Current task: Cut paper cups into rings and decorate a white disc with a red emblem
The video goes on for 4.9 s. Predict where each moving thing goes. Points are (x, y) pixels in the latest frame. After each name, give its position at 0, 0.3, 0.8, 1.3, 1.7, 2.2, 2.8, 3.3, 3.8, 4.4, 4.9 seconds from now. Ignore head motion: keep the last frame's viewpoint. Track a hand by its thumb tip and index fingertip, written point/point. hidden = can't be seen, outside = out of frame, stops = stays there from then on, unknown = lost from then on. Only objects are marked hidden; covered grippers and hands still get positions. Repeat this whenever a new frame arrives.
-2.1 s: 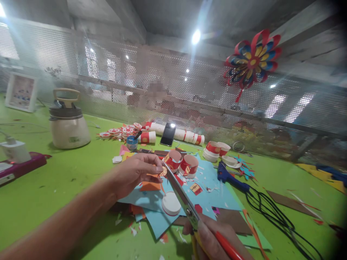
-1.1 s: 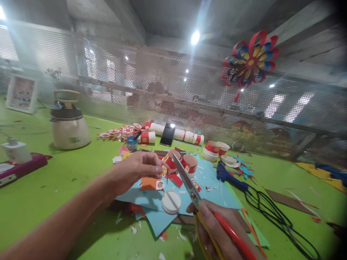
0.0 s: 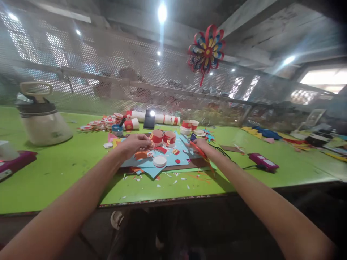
scissors with red and yellow handles: (196, 147) (189, 153) (182, 145) stops
blue hot glue gun: (194, 136) (194, 136) (194, 136) (195, 140) (196, 137) (200, 132) (206, 128) (177, 142) (174, 145) stops
round red and gold paper emblem: (152, 144) (152, 148) (156, 150) hidden hidden hidden hidden hidden (158, 157) stops
left hand: (156, 144)/(151, 144) (156, 148)/(156, 145) (159, 149)/(158, 147) (159, 152)/(158, 150) (161, 154)/(160, 154) (165, 154)/(163, 149) (165, 161)/(162, 153) (164, 165)/(163, 160) stops
right hand: (188, 146)/(190, 145) (187, 149)/(188, 147) (200, 144)/(202, 142) (197, 143)/(198, 140) (200, 142)/(201, 137) (203, 138)/(203, 132) (204, 130)/(202, 131) (183, 153)/(187, 164) (181, 156)/(190, 166) (181, 157)/(191, 167) (182, 158)/(193, 166)

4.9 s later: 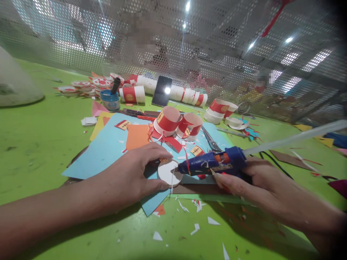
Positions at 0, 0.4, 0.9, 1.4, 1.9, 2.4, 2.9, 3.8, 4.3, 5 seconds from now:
blue hot glue gun: (217, 162) (216, 160) (216, 160) (215, 159) (215, 159) (274, 139) (315, 110) (243, 137) (251, 142) (251, 142)
round red and gold paper emblem: (165, 161) (165, 161) (165, 162) (165, 161) (164, 161) (165, 162) (167, 160) (169, 158) (169, 159) (176, 153)
left hand: (169, 183)/(173, 168) (170, 184)/(173, 167) (170, 183)/(173, 166) (169, 182)/(173, 166) (170, 183)/(173, 164) (172, 182)/(173, 166) (172, 180)/(175, 163) (179, 178)/(175, 164) (175, 184)/(178, 162) (177, 181)/(185, 149)
right hand: (217, 179)/(239, 197) (214, 175)/(235, 193) (213, 174)/(234, 193) (214, 173)/(229, 190) (215, 172)/(230, 192) (259, 153)/(253, 170) (285, 114)/(279, 120) (239, 138)/(240, 134) (238, 132)/(231, 129) (182, 156)/(180, 163)

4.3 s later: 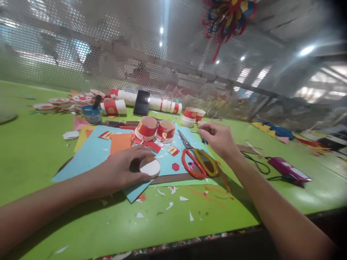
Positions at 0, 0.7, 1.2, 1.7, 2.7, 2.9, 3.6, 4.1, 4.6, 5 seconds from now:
round red and gold paper emblem: (148, 158) (151, 150) (156, 157) (155, 165) (152, 166) (152, 165) (153, 168) (153, 169) (150, 168) (150, 172)
left hand: (153, 176)/(156, 160) (150, 167)/(158, 147) (147, 167)/(151, 148) (155, 175)/(157, 154) (152, 176)/(154, 154) (153, 175)/(153, 152) (153, 179)/(154, 153) (152, 179)/(154, 153) (148, 179)/(152, 152) (150, 183)/(155, 172)
right hand: (200, 132)/(197, 130) (155, 152)/(154, 157) (158, 158)/(159, 164) (159, 166)/(160, 171) (167, 154)/(167, 161) (165, 156)/(162, 157) (157, 163)/(157, 166) (157, 164)/(157, 167) (159, 166)/(154, 164) (155, 174)/(157, 177)

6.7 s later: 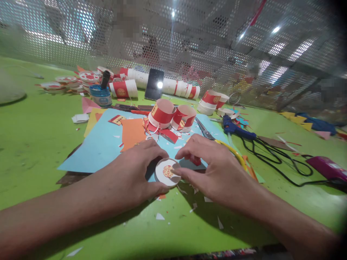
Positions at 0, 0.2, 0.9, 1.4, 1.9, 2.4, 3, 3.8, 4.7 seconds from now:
white paper disc: (168, 173) (168, 173) (168, 174) (168, 174) (167, 173) (168, 173) (169, 166) (170, 166) (167, 172)
left hand: (169, 183)/(168, 168) (167, 184)/(167, 166) (169, 183)/(164, 169) (170, 183)/(164, 169) (172, 182)/(166, 170) (172, 182)/(169, 173) (168, 179)/(169, 157) (176, 162)/(174, 161) (179, 168)/(173, 157)
right hand: (177, 168)/(179, 165) (181, 168)/(179, 168) (175, 172)/(177, 176) (173, 173)/(176, 176) (171, 173)/(177, 174) (174, 171)/(174, 166) (176, 157)/(176, 156) (174, 164)/(178, 165) (172, 170)/(173, 171)

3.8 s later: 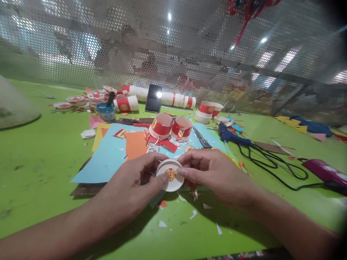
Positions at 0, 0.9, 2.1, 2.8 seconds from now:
white paper disc: (170, 176) (167, 181) (168, 177) (165, 182)
round red and gold paper emblem: (170, 175) (168, 179) (168, 176) (165, 181)
left hand: (175, 172)/(174, 171) (178, 177)/(173, 167) (161, 179)/(170, 166) (176, 176)/(171, 175)
right hand: (173, 174)/(177, 175) (171, 179)/(173, 180) (172, 176)/(176, 176) (169, 183)/(172, 179)

